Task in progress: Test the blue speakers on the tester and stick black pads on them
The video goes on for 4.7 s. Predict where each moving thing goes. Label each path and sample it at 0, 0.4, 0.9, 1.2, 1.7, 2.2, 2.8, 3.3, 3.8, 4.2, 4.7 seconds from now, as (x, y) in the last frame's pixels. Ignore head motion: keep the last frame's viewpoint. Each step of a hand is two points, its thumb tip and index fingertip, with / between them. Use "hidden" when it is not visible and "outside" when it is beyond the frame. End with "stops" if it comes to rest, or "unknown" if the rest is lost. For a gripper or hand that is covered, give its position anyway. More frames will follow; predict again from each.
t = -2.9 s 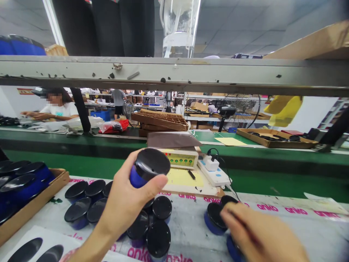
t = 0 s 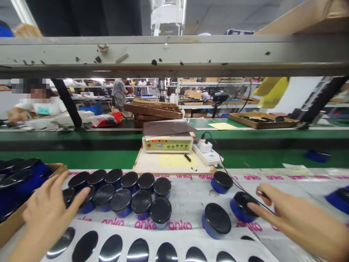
blue speaker with black base: (221, 182) (221, 182) (227, 181) (214, 183) (190, 187) (180, 190) stops
blue speaker with black base: (216, 221) (222, 219) (230, 217) (230, 217) (230, 217) (230, 217) (234, 218) (229, 188) stops
blue speaker with black base: (244, 207) (247, 207) (263, 215) (263, 215) (263, 215) (263, 215) (254, 207) (249, 205) stops
blue speaker with black base: hidden hidden hidden hidden hidden hidden hidden outside (317, 202) (220, 192) (211, 185)
black test cable with plug: (240, 186) (231, 179) (224, 162) (227, 162) (215, 164) (226, 196) (237, 178) (266, 195) (263, 195) (246, 175) (232, 172)
left hand: (92, 192)/(87, 175) (237, 246)/(226, 198) (227, 216)/(209, 174) (222, 198)/(206, 161) (191, 215)/(175, 163) (179, 230)/(177, 186) (243, 253)/(236, 198) (231, 200)/(232, 173) (242, 212)/(239, 206) (203, 171)/(226, 185) (198, 171)/(212, 171)
right hand: (249, 202)/(260, 205) (242, 207)/(249, 207) (218, 181)/(222, 177) (212, 183)/(217, 183) (186, 183)/(193, 182) (210, 157)/(214, 162) (253, 213)/(257, 206) (296, 193)/(303, 199) (312, 200)/(313, 191) (254, 199)/(246, 201) (232, 195)/(234, 208)

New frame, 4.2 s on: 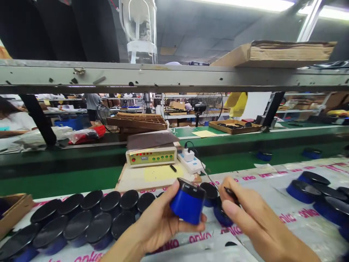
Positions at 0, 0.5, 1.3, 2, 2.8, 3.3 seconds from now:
blue speaker with black base: (222, 213) (222, 213) (222, 213) (222, 213) (222, 213) (228, 209)
blue speaker with black base: (188, 202) (176, 197) (179, 197) (193, 206) (194, 215) (222, 231)
black test cable with plug: (213, 182) (202, 180) (206, 181) (206, 179) (209, 179) (217, 184)
left hand: (178, 183)/(199, 193) (169, 185)/(185, 182) (175, 178)/(183, 181) (198, 225)/(220, 222) (201, 241)/(206, 191) outside/(220, 211)
right hand: (217, 204)/(215, 206) (203, 203)/(206, 215) (198, 205)/(209, 223) (206, 213)/(195, 219) (213, 227)/(212, 241) (228, 206)/(236, 204)

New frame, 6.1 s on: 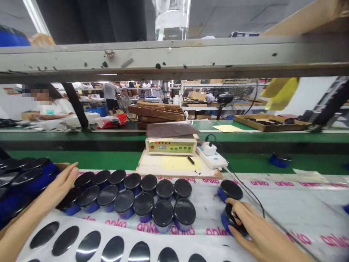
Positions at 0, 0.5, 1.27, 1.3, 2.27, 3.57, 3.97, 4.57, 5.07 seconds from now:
blue speaker with black base: (230, 192) (230, 192) (223, 194) (222, 195) (203, 191) stops
blue speaker with black base: (234, 220) (259, 223) (260, 226) (260, 226) (260, 226) (223, 202) (223, 203) (219, 209) (210, 198)
blue speaker with black base: (280, 160) (280, 160) (280, 160) (280, 160) (280, 160) (280, 160) (280, 160) (280, 160) (256, 161)
black test cable with plug: (254, 195) (239, 181) (232, 171) (232, 170) hidden (242, 182) (229, 174) (238, 199) (247, 193)
left hand: (84, 160)/(88, 158) (212, 206)/(212, 197) (226, 216)/(218, 175) (229, 219)/(219, 173) (192, 201)/(193, 184) (236, 237)/(227, 190) (233, 230)/(229, 193) (223, 231)/(221, 181) (209, 211)/(213, 176)
right hand: (234, 225)/(227, 211) (241, 200)/(247, 200) (228, 191)/(223, 185) (227, 192)/(223, 186) unknown

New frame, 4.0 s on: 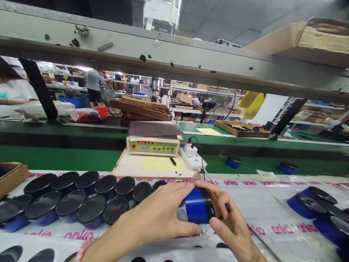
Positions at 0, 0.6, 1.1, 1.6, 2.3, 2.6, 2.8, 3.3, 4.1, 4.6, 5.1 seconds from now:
blue speaker with black base: (197, 206) (193, 212) (186, 201) (195, 206) (188, 204) (192, 209) (203, 211) (190, 214) (207, 201) stops
blue speaker with black base: (233, 162) (233, 162) (229, 163) (302, 208) hidden hidden hidden hidden hidden hidden hidden
black test cable with plug: (205, 177) (211, 200) (220, 192) (247, 206) (222, 221) (219, 224) (201, 182) (207, 195) (236, 216) stops
left hand: (204, 234)/(203, 195) (195, 233)/(198, 183) (183, 214)/(191, 178) (196, 222)/(194, 172) (169, 215)/(202, 174) (180, 219)/(200, 178) (179, 224)/(188, 206) (166, 235)/(174, 235) outside outside outside
right hand: (214, 215)/(222, 217) (204, 186)/(201, 179) (227, 160)/(230, 158) (280, 193)/(288, 191) (200, 220)/(217, 219) (202, 218)/(210, 211) (199, 213)/(199, 204) (192, 216)/(194, 214) outside unknown

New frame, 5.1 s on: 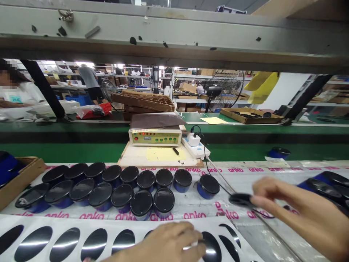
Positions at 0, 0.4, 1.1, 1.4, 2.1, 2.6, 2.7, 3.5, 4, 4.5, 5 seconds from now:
blue speaker with black base: (208, 186) (213, 187) (210, 216) (209, 216) (208, 217) (205, 217) (205, 217) (207, 219) (208, 216) (206, 190) (205, 187)
glossy black oval pad: hidden (221, 154) (232, 217) (224, 207) (222, 214) (214, 217) (212, 217) (208, 217) (209, 214) (207, 187) (206, 185)
left hand: outside/(205, 245) (214, 201)/(221, 185) (204, 236)/(208, 204) (201, 231)/(209, 205) (197, 232)/(208, 206) (211, 241)/(199, 185) (210, 241)/(200, 185) (209, 238)/(204, 191) (206, 231)/(212, 199) (199, 253)/(206, 220) outside/(187, 232)

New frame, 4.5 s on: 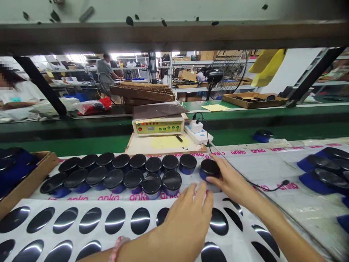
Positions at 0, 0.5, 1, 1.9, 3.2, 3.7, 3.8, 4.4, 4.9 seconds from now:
glossy black oval pad: hidden hidden (224, 194) (189, 161) stops
left hand: (206, 220)/(211, 194) (197, 257)/(195, 204) (189, 221)/(195, 207) (181, 181)/(177, 157) (175, 206)/(179, 202) (175, 237)/(176, 213) (175, 235)/(176, 212) (172, 191)/(163, 167) (171, 187)/(163, 168)
right hand: (208, 176)/(206, 154) (223, 235)/(205, 236) (226, 178)/(232, 185) (189, 151)/(195, 157) (197, 219)/(193, 211) unknown

